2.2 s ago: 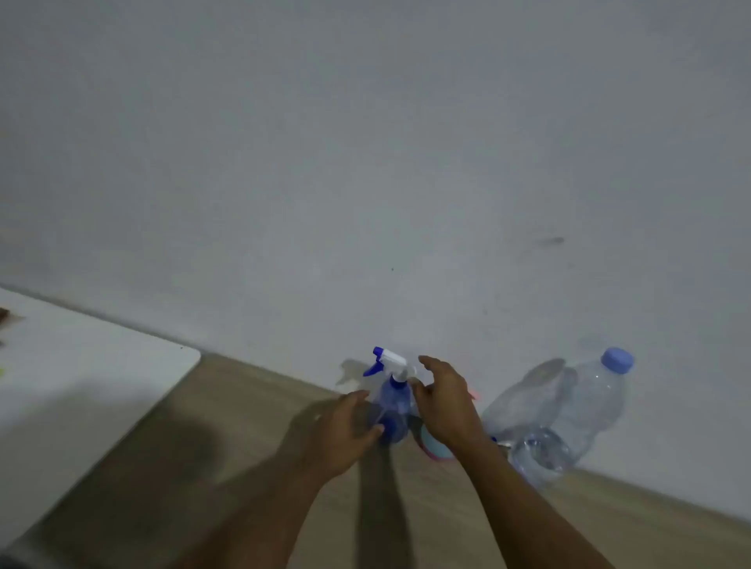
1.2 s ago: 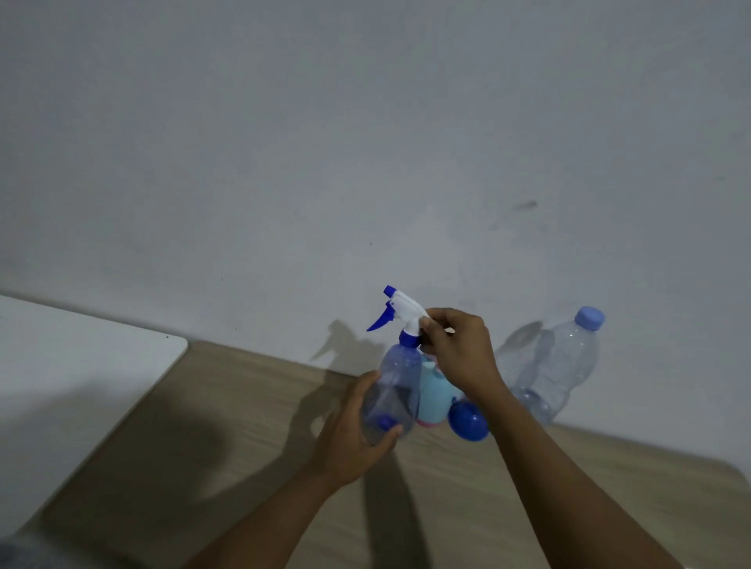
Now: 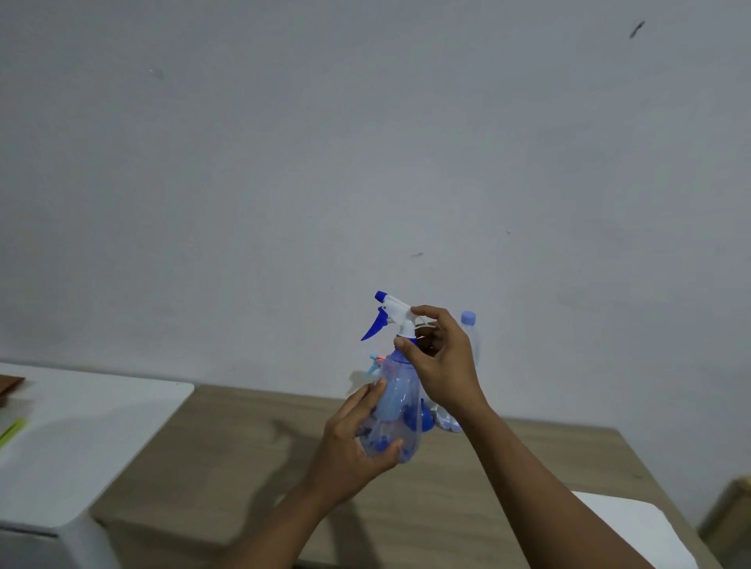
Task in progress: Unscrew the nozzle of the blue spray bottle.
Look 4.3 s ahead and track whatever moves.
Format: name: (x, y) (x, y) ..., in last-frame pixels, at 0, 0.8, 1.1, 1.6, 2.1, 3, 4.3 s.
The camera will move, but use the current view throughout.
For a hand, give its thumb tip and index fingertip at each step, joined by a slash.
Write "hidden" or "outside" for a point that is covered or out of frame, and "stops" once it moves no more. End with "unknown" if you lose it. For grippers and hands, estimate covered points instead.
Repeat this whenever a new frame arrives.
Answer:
translucent blue spray bottle body: (394, 407) (407, 405) (405, 401) (399, 396) (399, 388) (400, 388) (370, 437)
white and blue spray nozzle: (397, 312) (415, 314) (408, 311) (402, 307) (402, 301) (404, 297) (445, 369)
left hand: (408, 435)/(384, 380) (416, 438)/(400, 377) (413, 432)/(392, 374) (409, 425)/(388, 367) (408, 417)/(387, 366) (412, 416)/(390, 364) (376, 462)/(359, 427)
right hand: (396, 340)/(412, 314) (410, 339)/(431, 320) (413, 339)/(428, 319) (411, 332)/(415, 315) (402, 327)/(414, 309) (402, 326)/(416, 305) (449, 386)/(454, 372)

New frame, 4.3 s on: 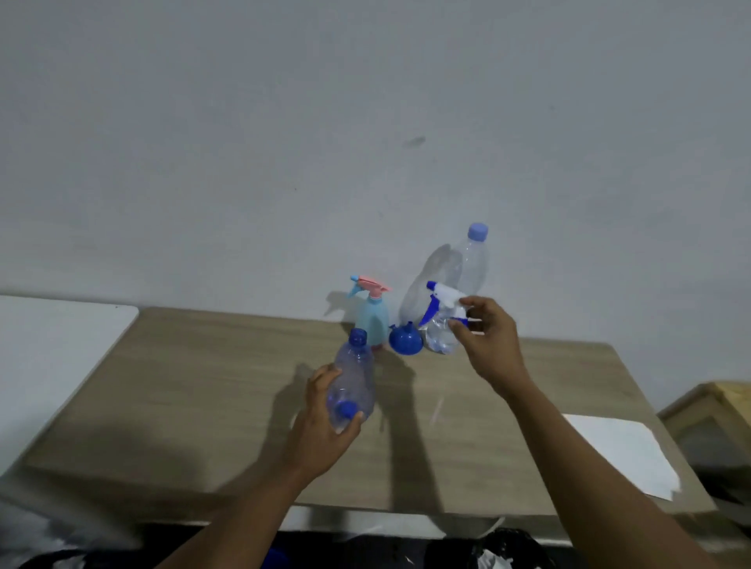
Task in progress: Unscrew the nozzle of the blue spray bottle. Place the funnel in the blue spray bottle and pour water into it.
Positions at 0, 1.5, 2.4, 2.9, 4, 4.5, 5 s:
translucent blue spray bottle body: (353, 380) (349, 386) (346, 382) (344, 390) (344, 394) stops
white and blue spray nozzle: (447, 300) (409, 397) stops
blue funnel: (406, 339) (401, 335) (401, 348) (405, 350) (363, 343) (347, 350) (349, 354)
left hand: (361, 413)/(339, 371) (355, 428)/(325, 391) (355, 425)/(330, 387) (356, 427)/(325, 387) (354, 428)/(334, 390) (352, 428)/(333, 389) (352, 430)/(330, 394)
right hand: (452, 323)/(459, 307) (403, 347)/(410, 321) (392, 360)/(409, 338) (392, 354)/(408, 332) (332, 365)/(347, 325) (322, 371)/(341, 317) (357, 339)/(372, 311)

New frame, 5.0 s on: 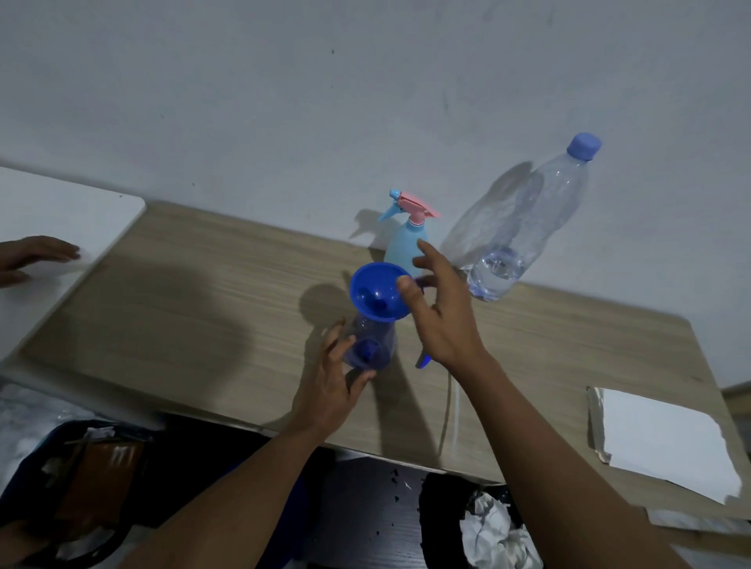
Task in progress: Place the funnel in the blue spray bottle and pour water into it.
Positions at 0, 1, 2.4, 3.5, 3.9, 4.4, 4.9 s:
translucent blue spray bottle body: (372, 345) hidden (412, 361) stops
large clear plastic water bottle: (532, 223) (537, 231) (600, 418) (600, 416) (591, 410) (587, 409) (589, 398)
light blue bottle cap: (584, 147) (597, 148) outside outside outside outside outside
left hand: (372, 375)/(351, 332) (562, 219)/(533, 171) (604, 433)/(630, 371) (597, 431)/(628, 373) (590, 428)/(609, 360) (587, 425)/(606, 359) (586, 428)/(598, 355)
right hand: (396, 278)/(417, 243) (613, 197)/(582, 196) (685, 364)/(702, 339) (689, 362)/(702, 329) (702, 349)/(690, 332) (703, 346)/(670, 310) (735, 329)/(710, 307)

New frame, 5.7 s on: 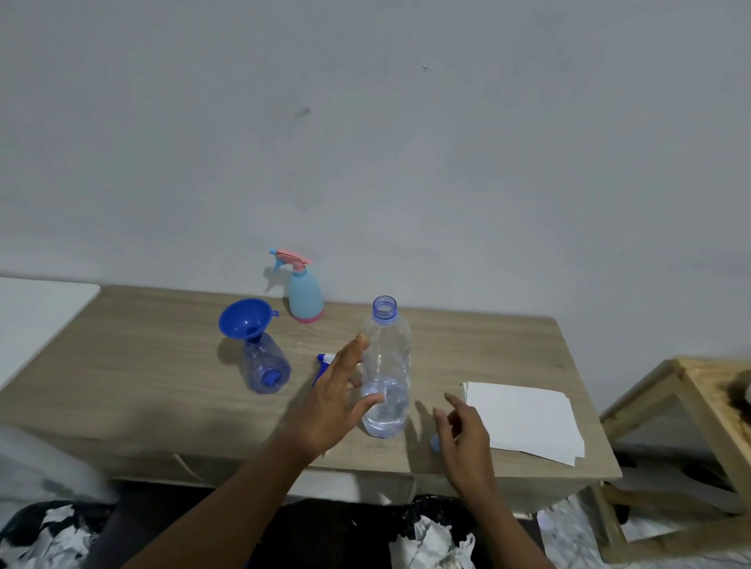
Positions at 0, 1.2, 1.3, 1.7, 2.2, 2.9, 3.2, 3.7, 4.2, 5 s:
translucent blue spray bottle body: (264, 364) (245, 361) (239, 359) (227, 353) (222, 354) (222, 357) stops
blue funnel: (246, 319) (237, 317) (235, 316) (227, 315) (227, 314) (231, 315) (233, 315) (235, 315) (241, 317) (246, 319)
large clear plastic water bottle: (385, 371) (336, 360) (326, 355) (304, 346) (288, 356) (299, 352) (307, 348) (329, 343) (311, 349) (386, 335)
left hand: (382, 394)/(362, 331) (256, 362)/(232, 345) (256, 356)/(232, 331) (257, 349)/(227, 306) (251, 341)/(231, 304) stops
right hand: (437, 411)/(442, 394) (323, 366)/(355, 301) (313, 361)/(345, 297) (293, 349)/(328, 286) (283, 360)/(280, 293) (288, 346)/(259, 277) (302, 351)/(259, 285) (313, 349)/(269, 293) (300, 351)/(266, 284) (377, 339)/(428, 287)

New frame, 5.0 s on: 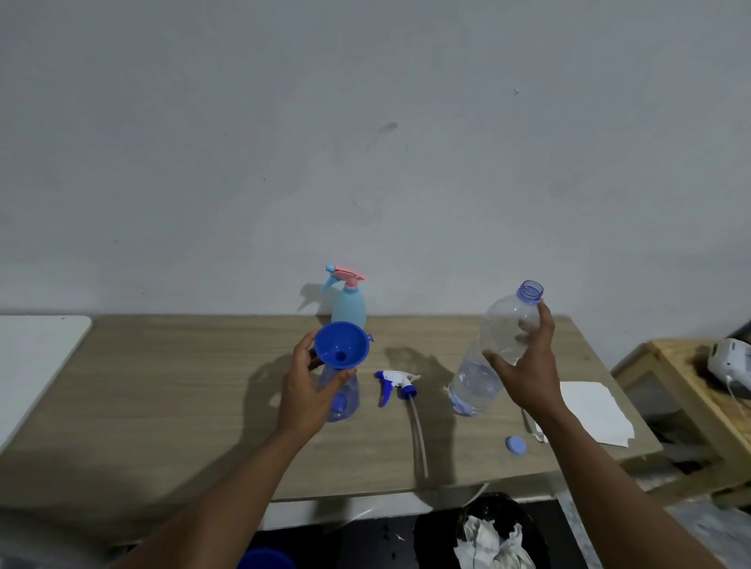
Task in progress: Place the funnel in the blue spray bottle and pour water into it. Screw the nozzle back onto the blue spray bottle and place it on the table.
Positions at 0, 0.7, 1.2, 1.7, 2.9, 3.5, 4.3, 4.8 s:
translucent blue spray bottle body: (339, 392) (336, 392) (336, 393) (336, 391) (314, 396) (314, 397) (321, 391) (325, 392)
white and blue spray nozzle: (397, 380) (397, 380) (397, 380) (397, 380) (397, 380) (396, 379) (388, 248) (328, 272)
blue funnel: (341, 345) (341, 345) (341, 345) (344, 342) (366, 435) (372, 443) stops
left hand: (353, 371)/(323, 332) (346, 384)/(309, 343) (342, 423)/(324, 382) (339, 412)/(324, 372) (312, 424)/(292, 392) (314, 426)/(295, 394) (322, 414)/(302, 374) (324, 417)/(302, 377)
right hand: (483, 354)/(535, 301) (452, 383)/(488, 360) (342, 373)/(361, 308) (337, 366)/(352, 307) (357, 462)/(367, 397) (402, 387)/(412, 363) (381, 272)/(401, 247) (330, 294)/(342, 263)

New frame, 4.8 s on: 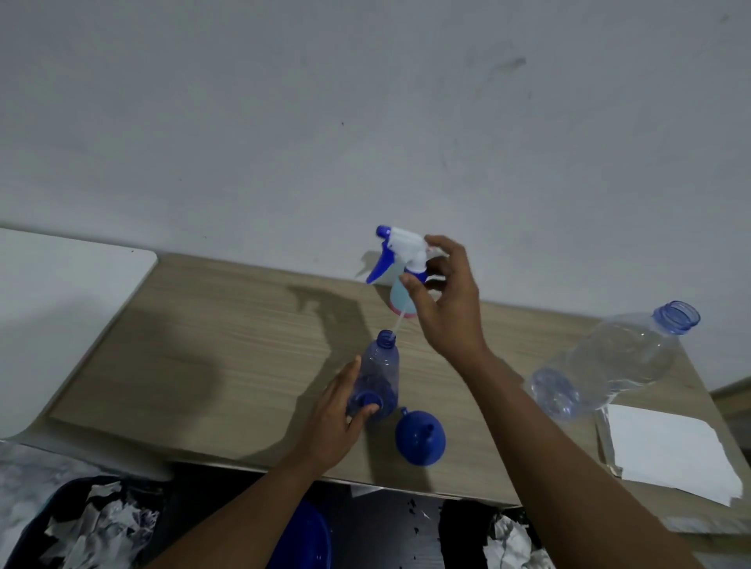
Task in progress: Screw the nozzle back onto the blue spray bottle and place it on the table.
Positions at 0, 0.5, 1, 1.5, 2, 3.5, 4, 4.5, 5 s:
translucent blue spray bottle body: (378, 378) (375, 378) (385, 371) (386, 374) (393, 386) (406, 393) (407, 392) (470, 443) (468, 463)
white and blue spray nozzle: (406, 249) (377, 314) (402, 302) (423, 338) (467, 413) (504, 433) (535, 435) (518, 413) (440, 411)
left hand: (374, 403)/(355, 357) (374, 400)/(357, 356) (386, 387)/(372, 335) (384, 393)/(366, 337) (389, 409)/(369, 348) (406, 417)/(380, 358) (411, 412)/(383, 349) (343, 428)/(307, 378) (344, 444)/(308, 389)
right hand: (404, 276)/(425, 241) (380, 335)/(394, 305) (398, 314)/(409, 296) (400, 320)/(410, 276) (411, 339)/(427, 288) (402, 330)/(433, 274) (414, 316)/(464, 278) (490, 315)/(456, 333) (448, 340)/(431, 363)

